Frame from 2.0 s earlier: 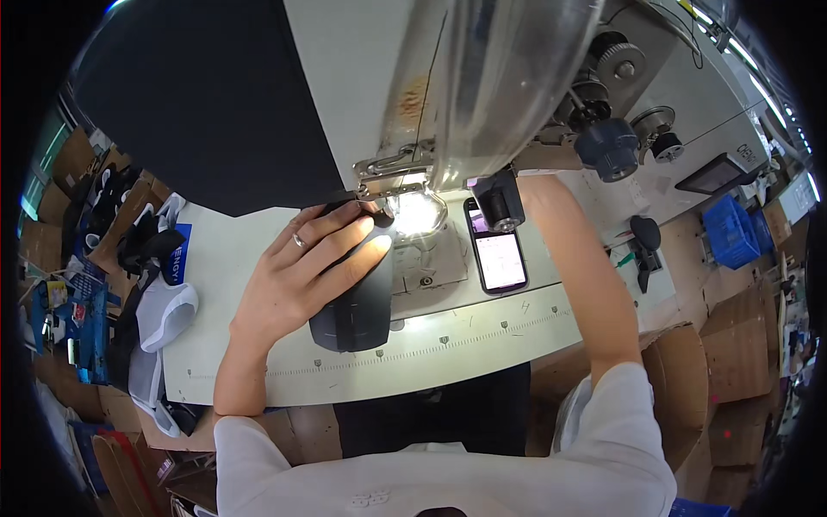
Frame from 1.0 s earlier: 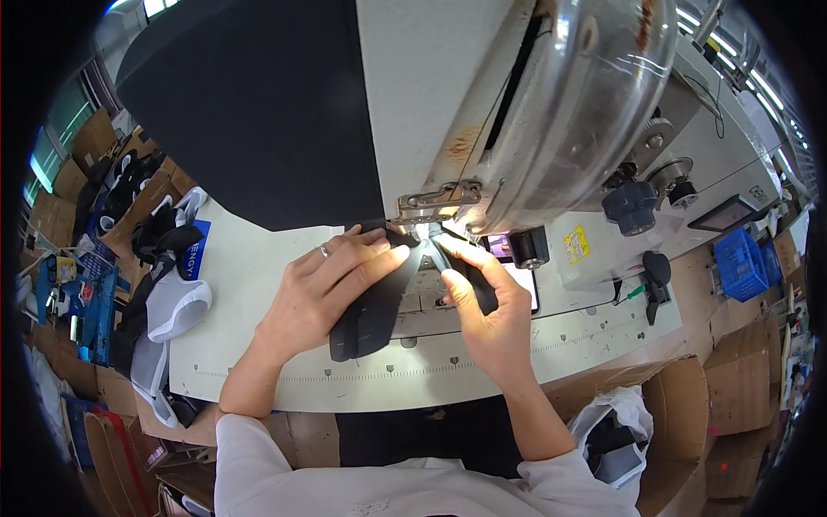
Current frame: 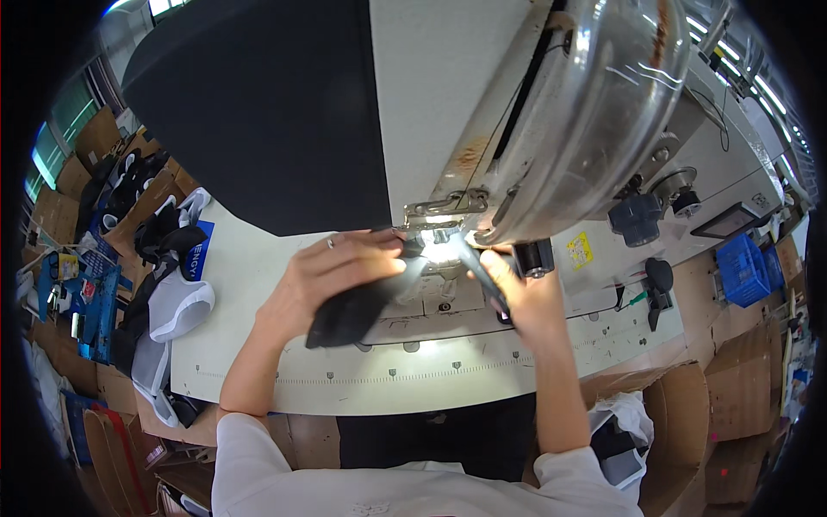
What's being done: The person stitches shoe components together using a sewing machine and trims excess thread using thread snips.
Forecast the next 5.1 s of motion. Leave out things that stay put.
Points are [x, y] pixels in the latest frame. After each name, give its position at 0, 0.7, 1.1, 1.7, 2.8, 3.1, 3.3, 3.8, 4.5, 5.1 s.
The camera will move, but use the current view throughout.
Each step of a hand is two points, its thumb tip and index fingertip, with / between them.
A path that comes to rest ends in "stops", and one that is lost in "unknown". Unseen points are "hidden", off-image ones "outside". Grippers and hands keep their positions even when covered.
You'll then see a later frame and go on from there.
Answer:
black and grey shoe upper: [372, 284] [408, 302] [417, 304] [418, 299] [418, 298] [422, 287] [420, 287] [427, 286] [426, 271] [428, 265]
left hand: [374, 293]/[394, 263] [379, 296]/[403, 265] [381, 296]/[405, 262] [384, 295]/[405, 260] [388, 305]/[408, 259] [398, 322]/[420, 285] [395, 321]/[420, 288] [410, 318]/[419, 281] [379, 307]/[413, 274] [383, 305]/[403, 275]
right hand: [481, 262]/[478, 245] [445, 290]/[456, 256] [435, 286]/[460, 255] [439, 279]/[459, 252] [437, 273]/[474, 233] [440, 279]/[478, 231] [438, 280]/[479, 232] [440, 282]/[474, 231] [440, 278]/[471, 233] [439, 273]/[478, 223]

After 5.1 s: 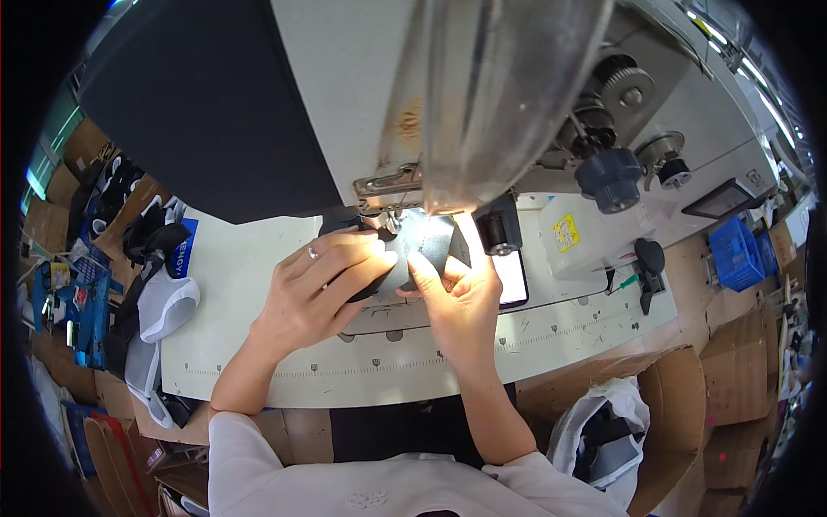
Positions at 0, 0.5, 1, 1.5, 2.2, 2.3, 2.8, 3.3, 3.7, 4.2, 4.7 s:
black and grey shoe upper: [403, 251] [399, 247] [398, 241] [400, 237] [395, 230] [392, 228] [391, 227] [392, 216] [364, 210] [330, 228] [325, 205]
left hand: [360, 294]/[377, 261] [374, 291]/[387, 266] [371, 282]/[391, 272] [367, 282]/[389, 268] [370, 268]/[388, 251] [362, 262]/[383, 247] [359, 242]/[380, 235] [362, 239]/[372, 235] [336, 218]/[333, 199] [307, 336]/[300, 294] [295, 202]/[261, 162]
right hand: [414, 259]/[454, 207] [424, 263]/[453, 211] [428, 258]/[451, 216] [425, 254]/[451, 212] [426, 250]/[425, 222] [423, 249]/[422, 220] [420, 248]/[419, 239] [417, 267]/[424, 228] [408, 300]/[410, 266] [346, 295]/[351, 262] [356, 313]/[352, 297]

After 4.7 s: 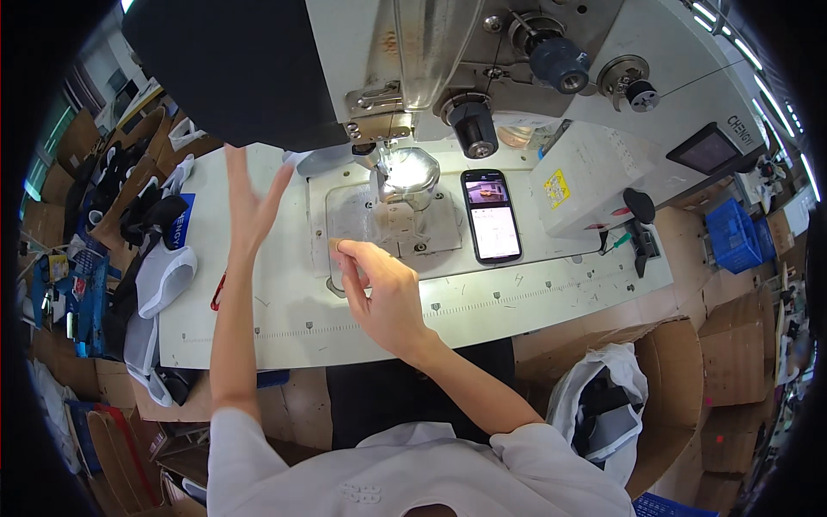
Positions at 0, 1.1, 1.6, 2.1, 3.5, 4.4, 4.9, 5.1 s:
black and grey shoe upper: [317, 160] [313, 246] [337, 286] [306, 333] [345, 297] [353, 301] [365, 286] [370, 282]
left hand: [287, 165]/[254, 129] [275, 319]/[279, 291] [333, 343]/[312, 273] [260, 363]/[240, 322] [308, 311]/[304, 287] [316, 311]/[317, 279] [328, 250]/[326, 232] [338, 242]/[336, 230]
right hand: [347, 266]/[343, 250] [370, 284]/[375, 256] [408, 278]/[402, 259] [355, 299]/[344, 267] [394, 226]/[389, 229] [366, 248]/[379, 262] [410, 210]/[413, 210] [424, 205]/[448, 181]

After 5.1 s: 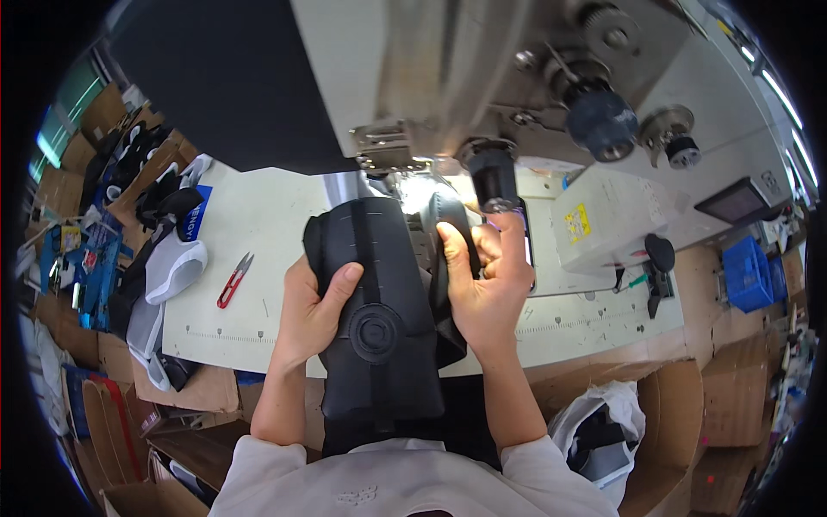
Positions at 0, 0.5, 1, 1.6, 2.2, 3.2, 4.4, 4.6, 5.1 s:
black and grey shoe upper: [381, 308] [378, 302] [374, 294] [368, 287] [377, 290] [401, 291] stops
left hand: [354, 261]/[353, 247] [369, 256]/[368, 256] [367, 243]/[366, 248] [363, 231]/[364, 239] [355, 255]/[316, 198] [347, 383]/[431, 335] [373, 366]/[387, 340] stops
right hand: [444, 233]/[471, 211] [438, 240]/[438, 225] [438, 235]/[432, 219] [430, 233]/[430, 217] [435, 263]/[430, 233] [448, 270]/[438, 258] [443, 283]/[427, 261] [440, 291]/[423, 272] [440, 289]/[425, 275]

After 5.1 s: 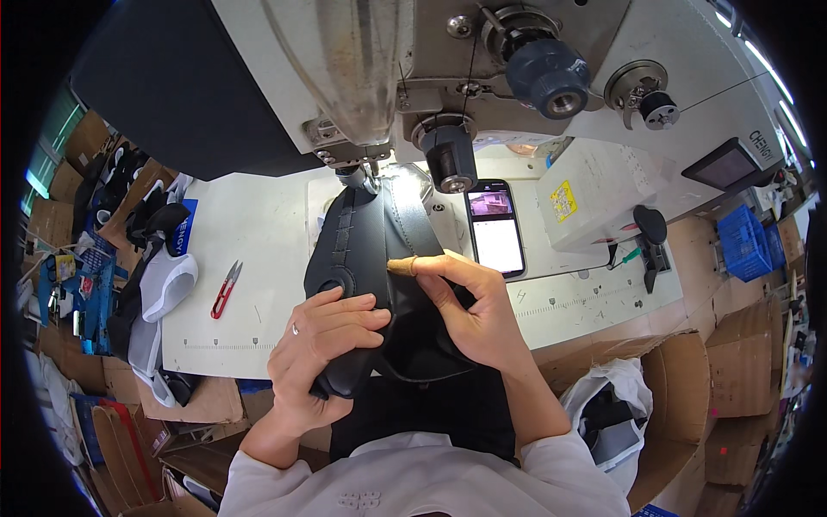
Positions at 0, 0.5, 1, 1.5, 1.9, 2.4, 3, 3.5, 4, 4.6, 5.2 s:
black and grey shoe upper: [380, 284] [383, 283] [377, 282] [385, 276] [389, 256] [390, 252] [396, 244] [400, 242] [406, 235] stops
left hand: [359, 361]/[372, 336] [363, 363]/[376, 337] [364, 346]/[360, 328] [381, 355]/[388, 328] [377, 325]/[385, 298] [345, 318]/[367, 284] [343, 302]/[378, 266] [346, 286]/[377, 260] [335, 279]/[375, 240] [341, 260]/[374, 219] [362, 239]/[363, 209]
right hand: [422, 279]/[405, 266] [423, 281]/[406, 264] [436, 288]/[407, 262] [451, 273]/[417, 245] [443, 244]/[420, 222] [448, 274]/[411, 262] [442, 248]/[410, 235] [435, 225]/[425, 201] [445, 206]/[463, 190] [444, 194]/[451, 191] [429, 204]/[452, 186]

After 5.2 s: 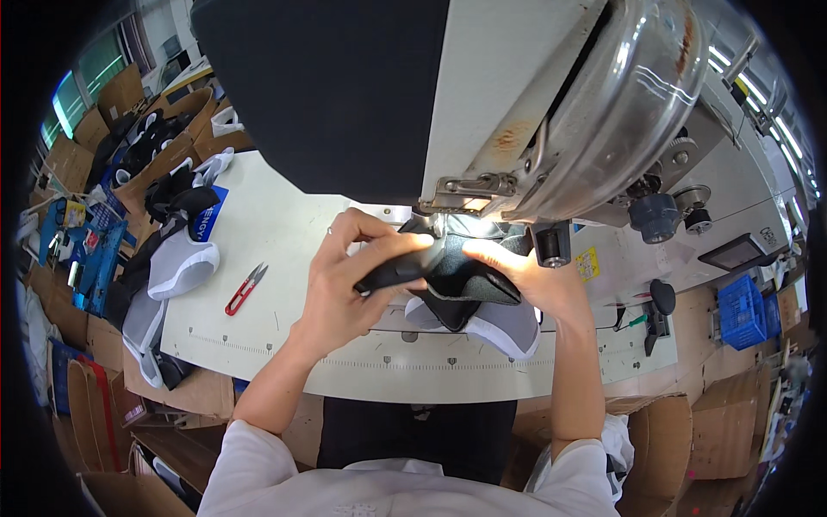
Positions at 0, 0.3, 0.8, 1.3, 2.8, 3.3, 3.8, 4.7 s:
black and grey shoe upper: [452, 271] [402, 327] [384, 372] [319, 214] hidden hidden hidden hidden
left hand: [412, 273]/[423, 247] [353, 282]/[346, 270] [356, 337]/[336, 320] [289, 218]/[299, 177] [384, 290]/[406, 284] [398, 275]/[402, 282] [390, 271]/[409, 269] [397, 290]/[410, 250]
right hand: [475, 251]/[495, 237] [448, 336]/[442, 258] [427, 358]/[416, 306] [503, 241]/[508, 224] [461, 230]/[476, 202] [467, 247]/[471, 246] [479, 240]/[482, 240] [531, 296]/[558, 273]

